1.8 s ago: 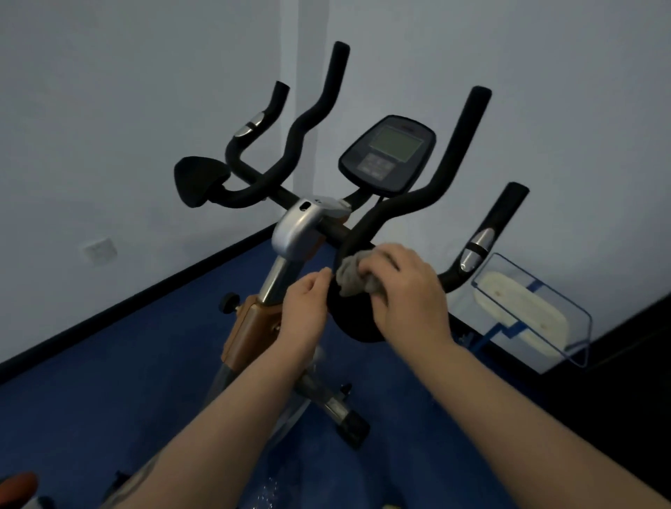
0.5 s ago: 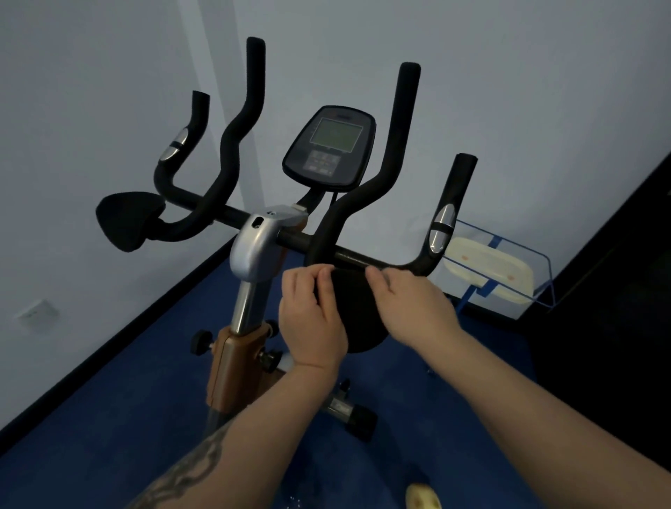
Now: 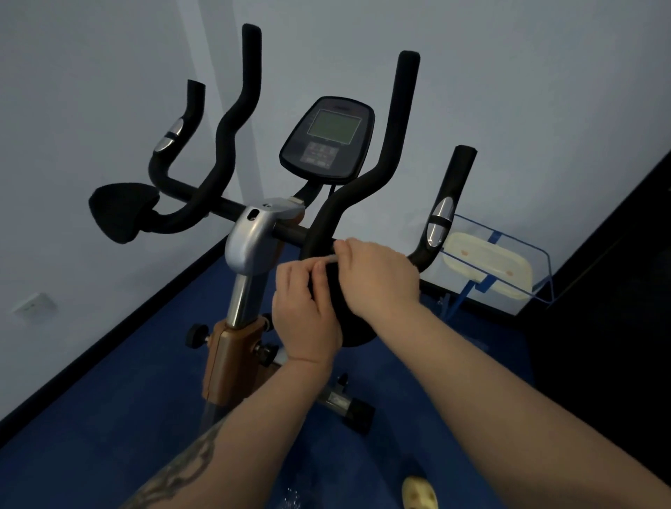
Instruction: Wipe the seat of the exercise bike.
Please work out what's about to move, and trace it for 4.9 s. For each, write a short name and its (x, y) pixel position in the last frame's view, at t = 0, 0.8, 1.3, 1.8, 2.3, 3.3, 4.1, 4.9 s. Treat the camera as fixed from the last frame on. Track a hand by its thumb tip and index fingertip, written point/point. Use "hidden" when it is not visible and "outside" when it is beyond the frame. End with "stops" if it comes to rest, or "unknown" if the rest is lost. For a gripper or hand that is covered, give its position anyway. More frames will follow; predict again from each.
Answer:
grey cleaning cloth: (331, 258) (378, 272) (336, 273) (357, 292) (376, 261) (336, 247) (371, 261) (420, 215)
left hand: (317, 264)/(326, 265) (315, 264)/(327, 262) (312, 272)/(328, 261) (311, 273)/(325, 264) (346, 267)/(355, 255) (328, 252)/(332, 257) (330, 257)/(335, 254) (389, 225)/(392, 223)
right hand: (341, 239)/(347, 264) (374, 283)/(373, 281) (331, 275)/(331, 269) (353, 342)/(339, 337) (392, 274)/(378, 271) (351, 256)/(345, 249) (393, 263)/(389, 263) (433, 204)/(430, 207)

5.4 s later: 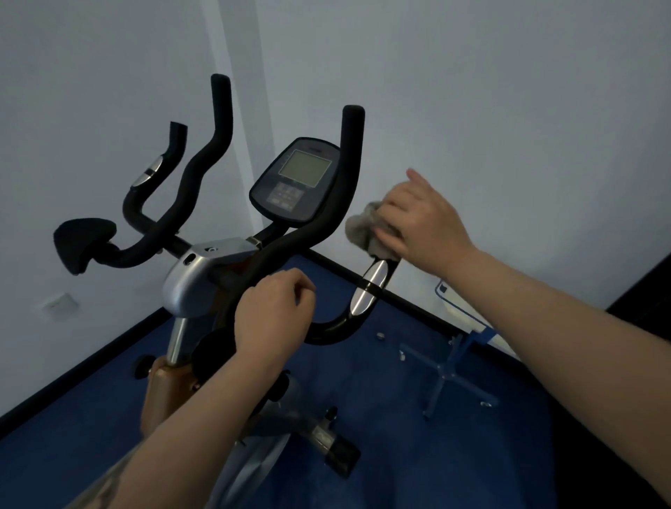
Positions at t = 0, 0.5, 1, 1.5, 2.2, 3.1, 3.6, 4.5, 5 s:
grey cleaning cloth: (370, 231) (399, 223) (397, 237) (379, 240) (320, 361) (294, 330) (271, 311) (255, 352) (255, 371)
left hand: (301, 289)/(312, 292) (299, 287)/(309, 290) (302, 288)/(311, 293) (283, 281)/(296, 276) (220, 326)/(237, 312) (209, 318)/(217, 324) (198, 322)/(212, 341) (201, 323)/(213, 345) (206, 326)/(218, 348)
right hand: (379, 218)/(388, 218) (402, 234)/(398, 231) (379, 252)/(418, 231) (370, 279)/(354, 268) (323, 339)/(313, 318) (253, 306)/(270, 284) (269, 318)/(276, 297) (246, 301)/(253, 320) (252, 342)/(259, 341)

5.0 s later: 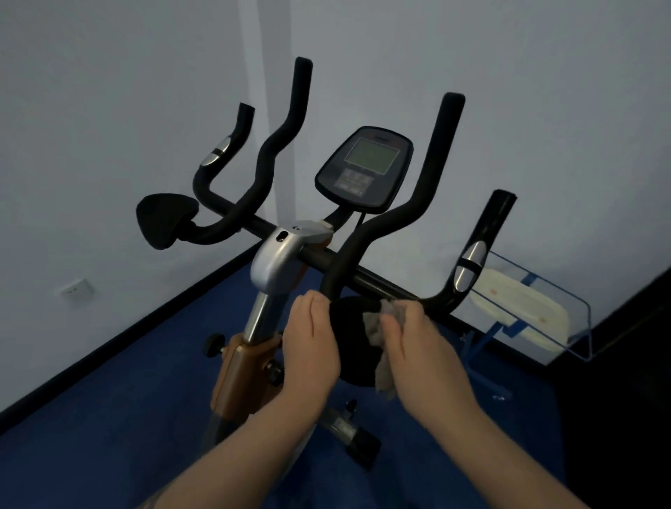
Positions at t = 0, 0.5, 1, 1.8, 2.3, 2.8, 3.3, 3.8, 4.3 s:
grey cleaning cloth: (383, 338) (364, 313) (365, 276) (332, 246) (319, 266) (320, 266) (317, 264) (340, 246) (339, 250)
left hand: (317, 297)/(331, 319) (320, 296)/(319, 334) (309, 281)/(311, 304) (274, 231)/(284, 226) (274, 231)/(284, 227) (274, 231)/(284, 227) (274, 231)/(285, 226) (285, 262)/(292, 235) (301, 279)/(308, 264)
right hand: (382, 310)/(379, 311) (363, 349)/(355, 323) (349, 254)/(360, 251) (320, 268)/(326, 267) (308, 250)/(315, 257) (302, 258)/(322, 254) (307, 247)/(314, 250) (330, 267)/(321, 264) (342, 262)/(321, 262)

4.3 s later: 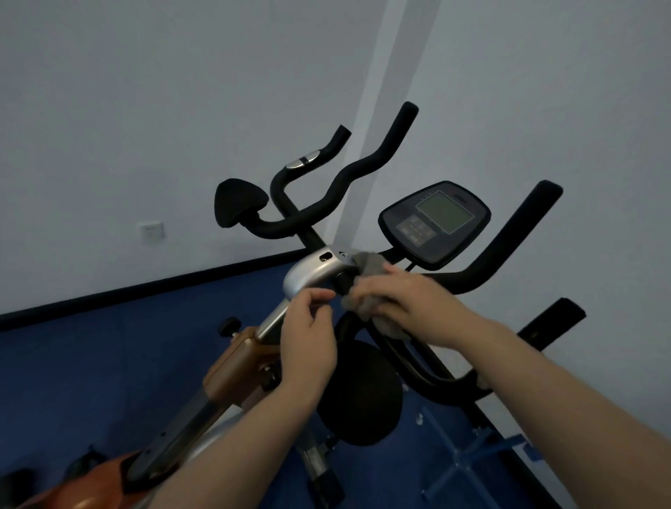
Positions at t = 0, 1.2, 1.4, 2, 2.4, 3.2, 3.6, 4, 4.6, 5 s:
grey cleaning cloth: (371, 292) (386, 340) (398, 373) (493, 345) (510, 336) (538, 301) (531, 312) (527, 326) (499, 342) (483, 377)
left hand: (325, 304)/(336, 293) (355, 309)/(363, 297) (372, 319)/(388, 305) (446, 334)/(457, 339) (457, 349)/(436, 372) (455, 345)/(437, 366) (453, 343)/(438, 365) (455, 350)/(437, 372) (455, 345)/(450, 367) (433, 336)/(440, 342)
right hand: (369, 305)/(350, 296) (377, 348)/(384, 330) (372, 332)/(384, 320) (460, 397)/(462, 364) (520, 337)/(526, 322) (578, 282)/(619, 270) (548, 301)/(564, 301) (519, 314)/(538, 321) (502, 331)/(509, 339) (459, 356)/(521, 351)

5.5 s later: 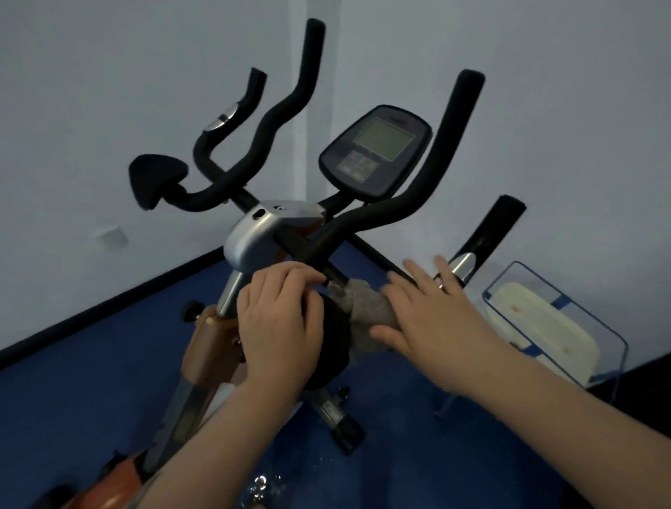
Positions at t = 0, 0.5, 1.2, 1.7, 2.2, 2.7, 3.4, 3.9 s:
grey cleaning cloth: (367, 311) (346, 298) (351, 322) (373, 332) (345, 298) (356, 308) (363, 318) (430, 296)
left hand: (307, 286)/(317, 278) (295, 281)/(298, 290) (296, 280)/(297, 296) (296, 282)/(299, 296) (296, 282)/(301, 298) (310, 275)/(309, 290) (324, 268)/(313, 298) (319, 271)/(308, 306)
right hand: (369, 328)/(378, 285) (327, 296)/(345, 275) (315, 279)/(334, 273) (330, 296)/(343, 282) (314, 275)/(331, 265) (339, 307)/(350, 284) (352, 310)/(370, 290) (424, 308)/(410, 284)

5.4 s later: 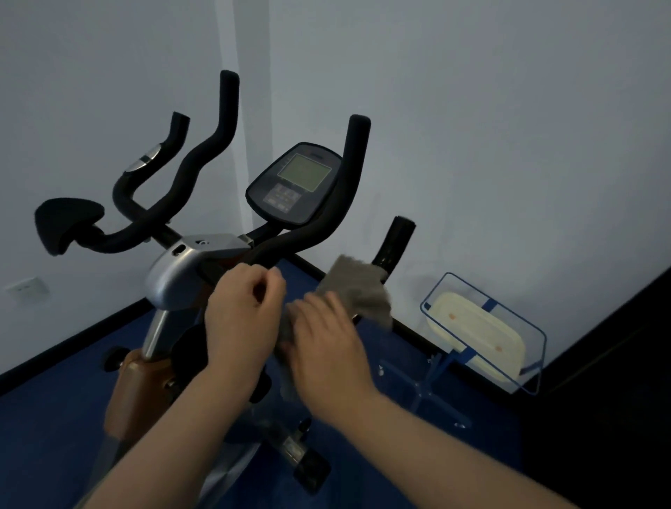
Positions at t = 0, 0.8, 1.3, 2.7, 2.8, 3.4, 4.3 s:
grey cleaning cloth: (348, 292) (250, 303) (287, 345) (292, 353) (298, 351) (270, 315) (301, 346)
left hand: (273, 271)/(274, 299) (201, 309)/(211, 328) (200, 310)/(212, 331) (196, 311)/(208, 339) (197, 309)/(209, 342) (203, 311)/(209, 345) (203, 311)/(211, 343)
right hand: (282, 339)/(289, 313) (240, 314)/(257, 288) (262, 334)/(280, 303) (261, 328)/(278, 298) (253, 319)/(273, 292) (250, 311)/(274, 298) (253, 311)/(277, 305)

